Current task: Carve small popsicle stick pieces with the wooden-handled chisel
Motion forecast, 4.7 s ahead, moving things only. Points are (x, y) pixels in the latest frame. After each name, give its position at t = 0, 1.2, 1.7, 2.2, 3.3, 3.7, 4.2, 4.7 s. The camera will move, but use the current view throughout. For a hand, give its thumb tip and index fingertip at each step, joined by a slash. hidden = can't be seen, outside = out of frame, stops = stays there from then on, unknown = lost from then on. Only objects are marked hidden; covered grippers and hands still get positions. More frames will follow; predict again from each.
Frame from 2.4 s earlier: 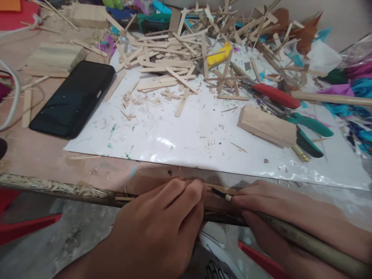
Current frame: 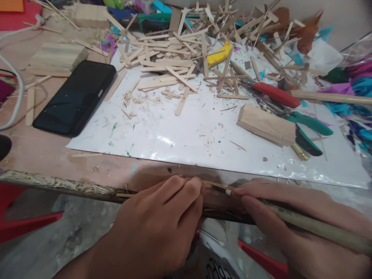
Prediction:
wooden-handled chisel: hidden hidden hidden (289, 230) (283, 223) (279, 222) (282, 219) (284, 204)

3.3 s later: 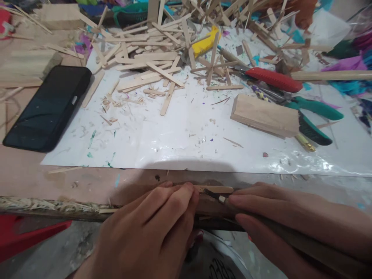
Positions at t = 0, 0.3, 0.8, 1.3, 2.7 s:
wooden-handled chisel: (286, 236) (282, 233) (284, 232) (286, 212) (284, 212)
right hand: (242, 210)/(231, 204) (228, 216)/(223, 198) (242, 206)/(228, 209) (248, 191)/(234, 194) (233, 195)/(228, 200)

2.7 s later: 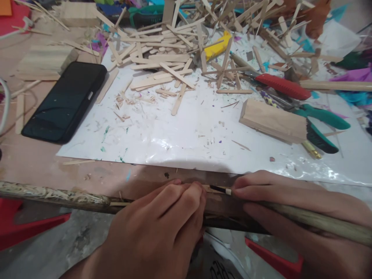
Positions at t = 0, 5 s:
wooden-handled chisel: (294, 214) (297, 221)
right hand: (242, 195)/(237, 201) (255, 209)/(246, 199)

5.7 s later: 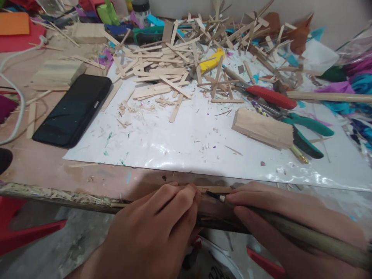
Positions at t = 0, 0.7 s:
wooden-handled chisel: (289, 228) (284, 219)
right hand: (236, 204)/(230, 204) (234, 194)/(226, 197)

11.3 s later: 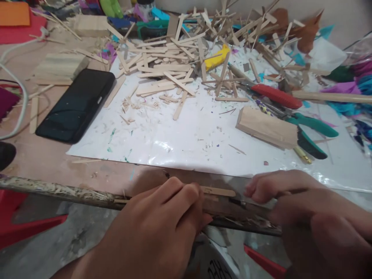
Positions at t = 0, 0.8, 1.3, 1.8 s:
left hand: (206, 211)/(205, 203) (201, 213)/(201, 196) (203, 212)/(198, 196) (204, 214)/(200, 193)

